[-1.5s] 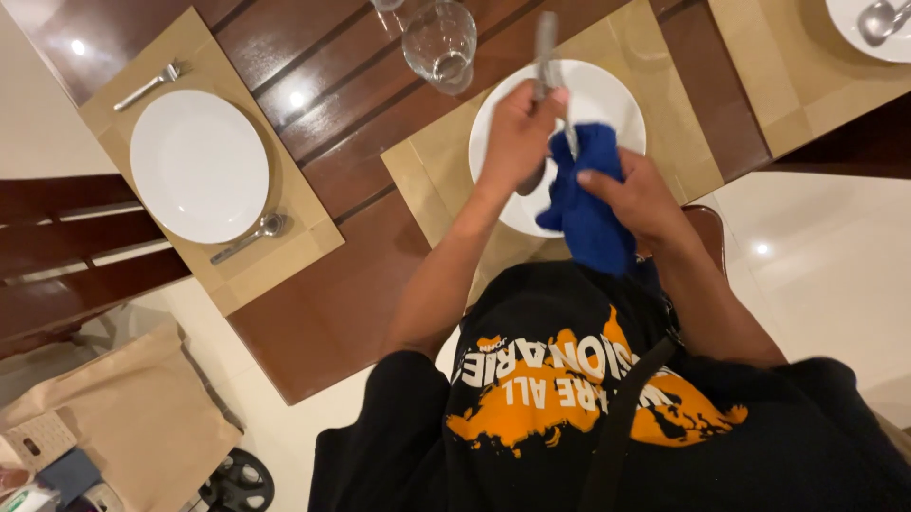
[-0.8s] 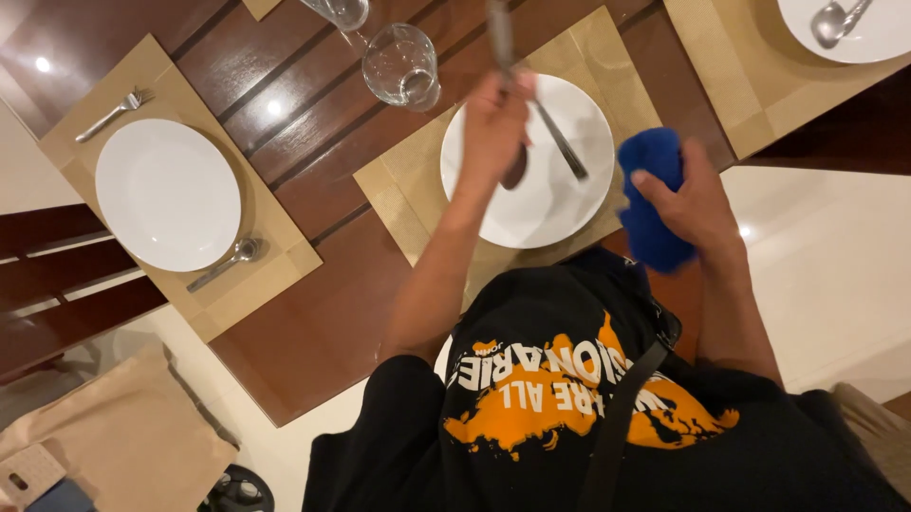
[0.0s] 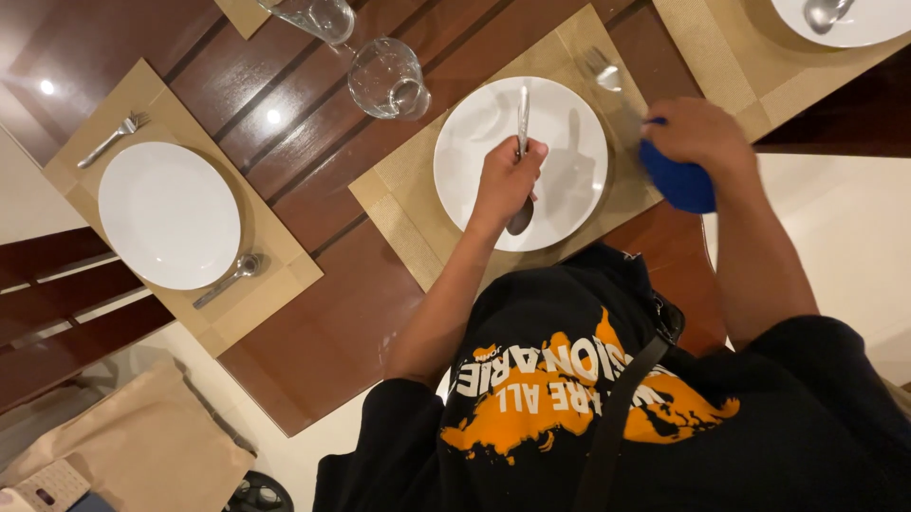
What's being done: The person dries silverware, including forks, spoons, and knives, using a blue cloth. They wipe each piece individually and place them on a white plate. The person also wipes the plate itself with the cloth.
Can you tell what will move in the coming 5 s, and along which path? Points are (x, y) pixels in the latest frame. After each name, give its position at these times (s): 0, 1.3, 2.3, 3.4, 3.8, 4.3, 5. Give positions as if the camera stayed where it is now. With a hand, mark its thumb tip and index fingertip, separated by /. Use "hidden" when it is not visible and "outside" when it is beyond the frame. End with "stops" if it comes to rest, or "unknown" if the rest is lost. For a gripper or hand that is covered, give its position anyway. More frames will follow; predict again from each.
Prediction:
blue cloth: (678, 176) (529, 181) (562, 129) (515, 212) (616, 87) (510, 190) (491, 240)
metal fork: (623, 97) (601, 95) stops
metal spoon: (522, 156) (469, 200) (498, 187) (442, 194) (522, 171) (493, 127) (415, 224)
left hand: (541, 147)/(540, 161) (440, 196)/(445, 200) (463, 213)/(464, 224) (388, 189)/(397, 205) (473, 219)/(475, 229) (508, 222)/(515, 244) (387, 206)/(391, 214)
right hand: (646, 123)/(649, 119) (531, 190)/(521, 149) (554, 114)/(573, 77) (513, 190)/(515, 165) (683, 70)/(631, 48) (508, 189)/(524, 158) (491, 239)/(484, 208)

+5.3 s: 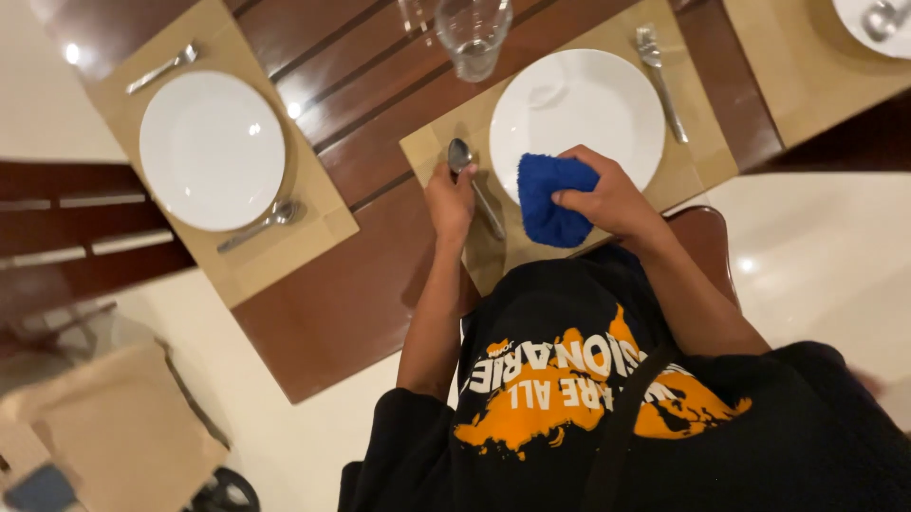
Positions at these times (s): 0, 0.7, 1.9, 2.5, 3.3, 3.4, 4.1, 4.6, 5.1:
blue cloth: (552, 199) (851, 77) outside outside outside outside outside outside outside
metal fork: (898, 15) (898, 15) outside outside outside outside outside outside outside
left hand: (469, 167)/(462, 177) (634, 86)/(617, 85) outside outside outside outside outside outside outside
right hand: (551, 199)/(552, 167) (872, 85)/(910, 31) outside outside outside outside outside outside outside

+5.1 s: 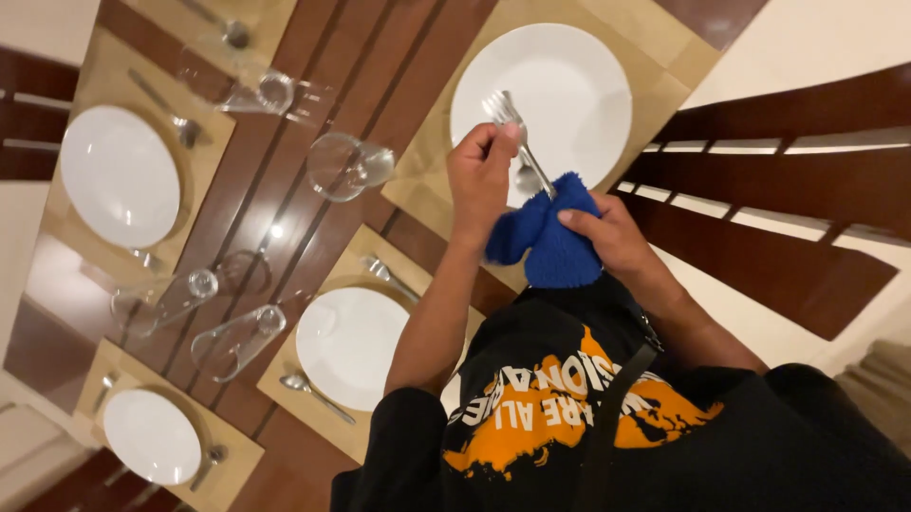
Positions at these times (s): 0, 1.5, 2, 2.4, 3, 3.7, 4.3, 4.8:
blue cloth: (552, 235) (643, 156) (656, 134) (644, 117) (461, 153) (482, 204) (458, 184) (474, 244)
metal fork: (522, 146) (605, 16) (605, 16) (605, 16) (605, 16) (605, 16) (605, 16) hidden
metal spoon: (525, 176) (525, 176) (524, 170) (524, 141) (477, 221) (444, 244) (451, 169) (459, 215)
left hand: (516, 130)/(518, 150) (538, 49)/(552, 53) (504, 145)/(511, 148) (480, 158)/(499, 142) (474, 239)/(473, 227) (420, 254)/(430, 247) (459, 232)/(464, 227) (482, 284)/(495, 301)
right hand: (555, 213)/(571, 223) (683, 157)/(670, 151) (701, 133)/(690, 119) (659, 149)/(665, 118) (476, 159)/(466, 130) (483, 195)/(485, 187) (475, 174)/(487, 178) (487, 247)/(488, 230)

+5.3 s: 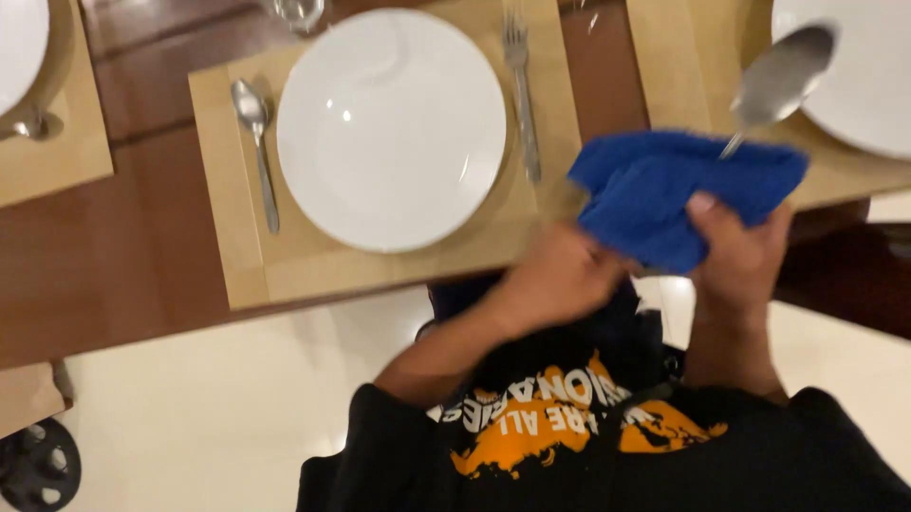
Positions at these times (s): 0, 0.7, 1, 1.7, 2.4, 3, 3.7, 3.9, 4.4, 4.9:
blue cloth: (672, 196) (691, 188) (761, 201) (671, 85) (405, 33) (340, 192) (332, 36) (318, 44) (340, 58) (323, 16)
metal spoon: (737, 139) (737, 80) (714, 15) (631, 26) stops
round white plate: (391, 131) (391, 131) (391, 131) (391, 131) (387, 123) (408, 121) (345, 105) (313, 62) (326, 28) outside
left hand: (634, 247)/(648, 204) (752, 23)/(709, 78) outside (401, 28)/(411, 35) (310, 60)/(324, 41) (314, 68)/(319, 37) (266, 78)/outside (197, 97)/outside (224, 116)/(225, 47) (241, 120)/(205, 31)
right hand: (695, 202)/(716, 175) (719, 169)/(719, 165) (803, 191)/(827, 172) (661, 112)/(703, 37) (426, 121)/(400, 74) (369, 237)/(363, 214) (365, 111)/(322, 64) (370, 142)/(335, 83) (378, 134)/(331, 84) (348, 121)/(326, 45)

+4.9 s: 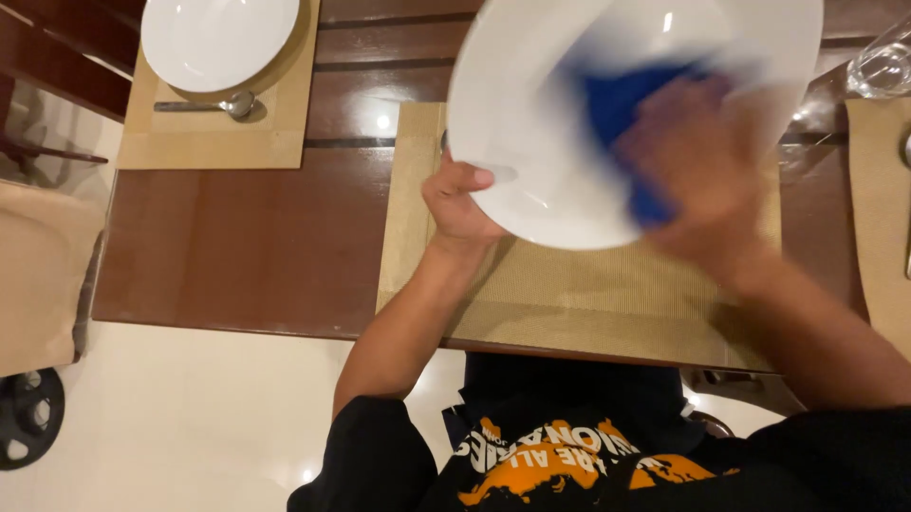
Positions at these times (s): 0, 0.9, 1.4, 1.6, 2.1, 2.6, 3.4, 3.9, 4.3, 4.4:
blue cloth: (641, 128) (686, 116) (560, 145) (567, 111) (545, 149) (771, 106) (651, 133) (626, 155) (607, 158) (612, 153)
round white plate: (631, 92) (602, 98) (651, 132) (682, 141) (673, 163) (670, 180) (634, 147) (647, 152) (650, 145) (648, 141)
left hand: (490, 183)/(498, 104) (457, 146)/(476, 91) (514, 176)/(527, 112) (511, 170)/(536, 130) (523, 168)/(541, 126) (539, 192)/(568, 143) (491, 158)/(546, 130) (491, 160)/(550, 142) (496, 163)/(544, 140) (503, 169)/(546, 133)
right hand: (626, 221)/(620, 148) (672, 172)/(689, 143) (593, 166)/(577, 133) (607, 161)/(621, 101) (549, 240)/(539, 152) (743, 100)/(803, 42) (686, 196)/(637, 153) (576, 209)/(551, 160) (525, 239)/(512, 162) (530, 226)/(521, 145)

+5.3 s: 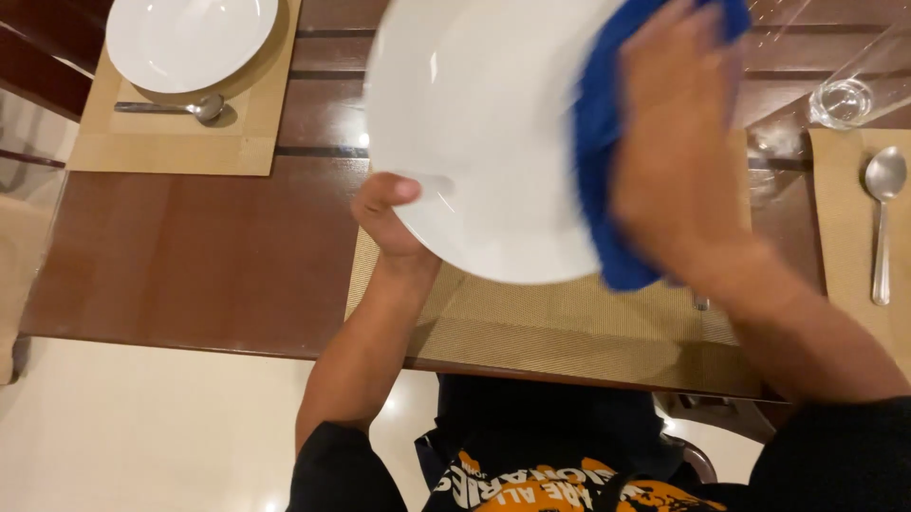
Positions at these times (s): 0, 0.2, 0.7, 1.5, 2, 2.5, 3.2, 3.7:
blue cloth: (626, 142) (545, 177) (594, 152) (752, 161) hidden hidden (729, 128) (684, 121)
round white plate: (534, 114) (556, 90) (543, 96) (606, 132) (642, 217) (655, 105) (654, 157) (717, 113)
left hand: (415, 188)/(441, 109) (417, 177)/(469, 120) (380, 159)/(436, 97) (467, 182)/(484, 129) (572, 240)/(600, 212) (555, 238)/(570, 198) (569, 271)/(575, 250) (563, 248)/(552, 221)
right hand: (639, 136)/(627, 46) (525, 226)/(478, 208) (528, 235)/(485, 194) (713, 43)/(675, 198) unknown

